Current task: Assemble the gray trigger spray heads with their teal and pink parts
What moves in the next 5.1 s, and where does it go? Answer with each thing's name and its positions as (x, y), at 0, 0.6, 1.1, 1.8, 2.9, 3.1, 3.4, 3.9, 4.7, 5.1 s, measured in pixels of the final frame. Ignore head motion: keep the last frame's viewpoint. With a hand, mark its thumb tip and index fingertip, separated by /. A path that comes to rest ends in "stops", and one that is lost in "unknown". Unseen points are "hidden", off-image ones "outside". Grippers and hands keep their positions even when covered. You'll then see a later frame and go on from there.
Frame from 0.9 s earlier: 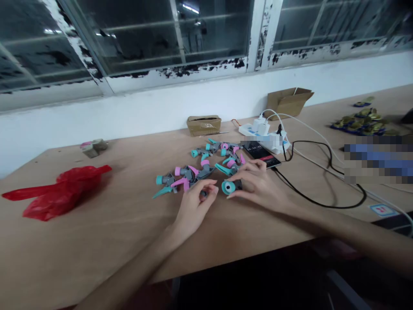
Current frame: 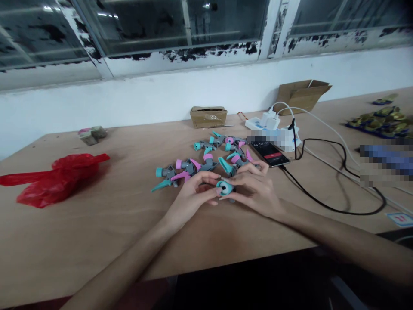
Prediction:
gray and teal trigger spray head: (226, 188) (227, 182) (229, 179) (233, 169) (232, 171) (233, 170) (229, 175) (229, 182) stops
small white washer: (223, 188) hidden hidden hidden (229, 190) (220, 174) (221, 176) (225, 182) hidden hidden
left hand: (222, 190)/(222, 181) (224, 182)/(225, 185) (223, 178)/(226, 175) (224, 181)/(223, 171) (226, 195)/(227, 194) (213, 175)/(216, 176) (215, 175)/(218, 176) (220, 181)/(224, 179) (221, 187)/(222, 185) (222, 189)/(223, 191)
right hand: (226, 195)/(228, 185) (230, 186)/(225, 185) (235, 183)/(229, 181) (233, 173)/(234, 167) (230, 178)/(234, 169) (230, 178)/(233, 168) (230, 185)/(229, 172) (229, 192)/(227, 179) (230, 189)/(226, 179) (229, 191)/(224, 181)

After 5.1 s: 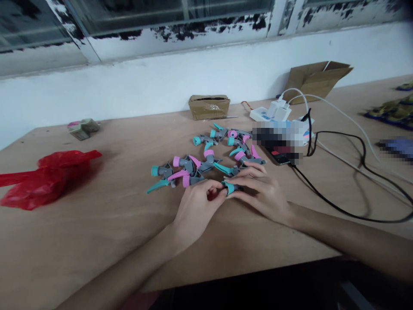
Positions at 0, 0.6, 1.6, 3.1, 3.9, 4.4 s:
gray and teal trigger spray head: (231, 188) (232, 190) (232, 191) (230, 194) (217, 181) (208, 172)
gray and pink trigger spray head: (209, 159) (209, 159) (209, 159) (208, 144) (233, 186) (269, 191)
left hand: (224, 192)/(225, 194) (221, 194)/(224, 194) (225, 201)/(228, 197) (214, 148)/(204, 142) (236, 190)/(231, 182) (223, 197)/(228, 190)
right hand: (232, 194)/(226, 183) (232, 200)/(227, 186) (239, 201)/(231, 185) (232, 226)/(220, 190) (237, 198)/(227, 185) (262, 203)/(257, 185)

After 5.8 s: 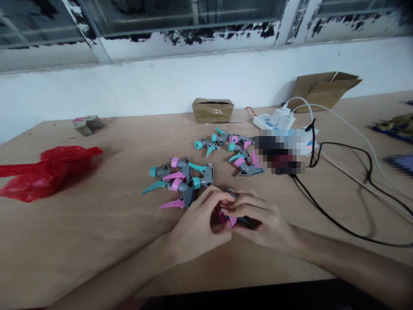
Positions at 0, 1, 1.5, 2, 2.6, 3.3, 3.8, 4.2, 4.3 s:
gray and pink trigger spray head: (235, 220) (235, 209) (236, 200) (237, 209) (237, 209) (237, 199) (220, 178) (225, 180) (225, 180)
gray and teal trigger spray head: (205, 145) (205, 145) (205, 145) (205, 145) (205, 145) (205, 145) (202, 144) (230, 162) (241, 184)
small white washer: hidden hidden (228, 201) (228, 209) (231, 209) (231, 198) (215, 177) hidden hidden
small dark gray plastic piece: (216, 220) (216, 214) (212, 211) (207, 209) (212, 211) hidden hidden hidden hidden
left hand: (223, 225)/(235, 205) (219, 212)/(220, 217) (218, 202)/(220, 209) (224, 209)/(217, 218) (226, 214)/(228, 210) (218, 191)/(220, 193) (201, 148)/(198, 140) (235, 167)/(225, 162) (248, 190)/(239, 185)
right hand: (229, 227)/(227, 221) (229, 209)/(223, 207) (230, 212)/(230, 195) (230, 224)/(228, 203) (231, 223)/(231, 205) (228, 210)/(231, 197) (213, 191)/(215, 173) (242, 178)/(245, 157) (249, 190)/(244, 175)

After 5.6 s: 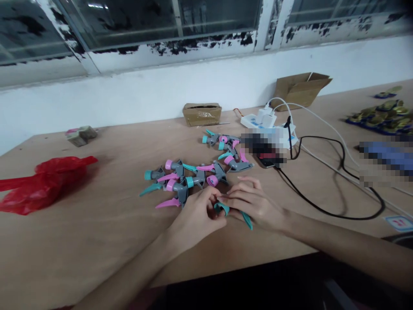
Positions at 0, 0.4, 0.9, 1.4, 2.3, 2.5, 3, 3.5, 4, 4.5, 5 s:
gray and teal trigger spray head: (229, 210) (227, 208) (226, 208) (230, 209) (229, 205) (229, 203) (235, 195) (232, 200) (233, 201) (232, 206) (232, 210)
small white washer: hidden hidden hidden hidden hidden hidden (211, 189) (225, 199) (227, 199) (226, 204) (225, 208)
left hand: (220, 215)/(222, 204) (217, 215)/(223, 202) (217, 211)/(224, 201) (224, 211)/(225, 204) (216, 205)/(217, 210) (215, 203)/(217, 207) (208, 196)/(210, 201) (218, 198)/(218, 203) (220, 203)/(224, 199) (221, 208)/(223, 207) (218, 210)/(221, 210)
right hand: (229, 211)/(219, 203) (229, 209)/(220, 202) (229, 209)/(220, 201) (228, 212)/(223, 201) (230, 205)/(226, 197) (230, 205)/(227, 196) (233, 199)/(233, 192) (228, 206)/(227, 194) (228, 207)/(227, 196) (231, 209)/(226, 199) (229, 213)/(226, 204)

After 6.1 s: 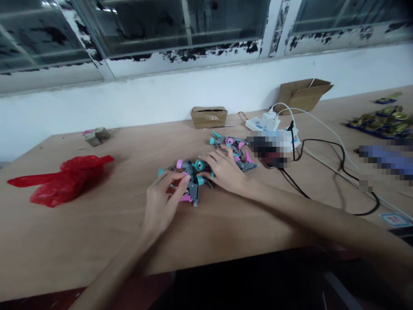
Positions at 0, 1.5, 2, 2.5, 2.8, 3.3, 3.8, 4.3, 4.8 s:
gray and pink trigger spray head: (242, 164) (220, 191) (223, 206) (223, 202) (224, 200) (224, 200) (223, 201) (223, 203) (224, 205)
left hand: (187, 182)/(188, 179) (220, 195)/(220, 183) (224, 208)/(226, 198) (224, 206)/(227, 194) (225, 205)/(227, 194) (226, 204)/(228, 192) (225, 204)/(226, 196) (226, 208)/(228, 196) (228, 209)/(227, 201)
right hand: (200, 174)/(200, 158) (224, 203)/(215, 186) (227, 213)/(217, 201) (227, 210)/(217, 197) (227, 209)/(218, 196) (228, 209)/(220, 194) (227, 212)/(217, 197) stops

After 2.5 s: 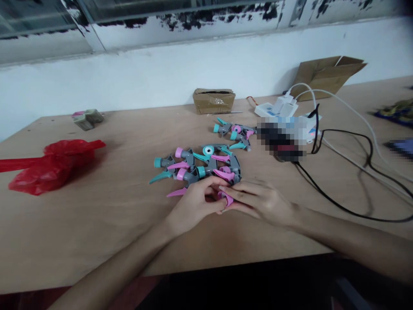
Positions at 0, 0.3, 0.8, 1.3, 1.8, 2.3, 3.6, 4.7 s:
left hand: (228, 203)/(232, 190) (228, 202)/(231, 189) (230, 202)/(233, 187) (229, 201)/(231, 191) (230, 206)/(233, 192) (233, 208)/(231, 197) (226, 202)/(229, 199) (222, 208)/(215, 220)
right hand: (231, 208)/(220, 192) (231, 207)/(221, 192) (232, 207)/(224, 189) (231, 211)/(220, 192) (231, 213)/(221, 198) (233, 215)/(221, 196) (228, 218)/(219, 203) (227, 212)/(221, 201)

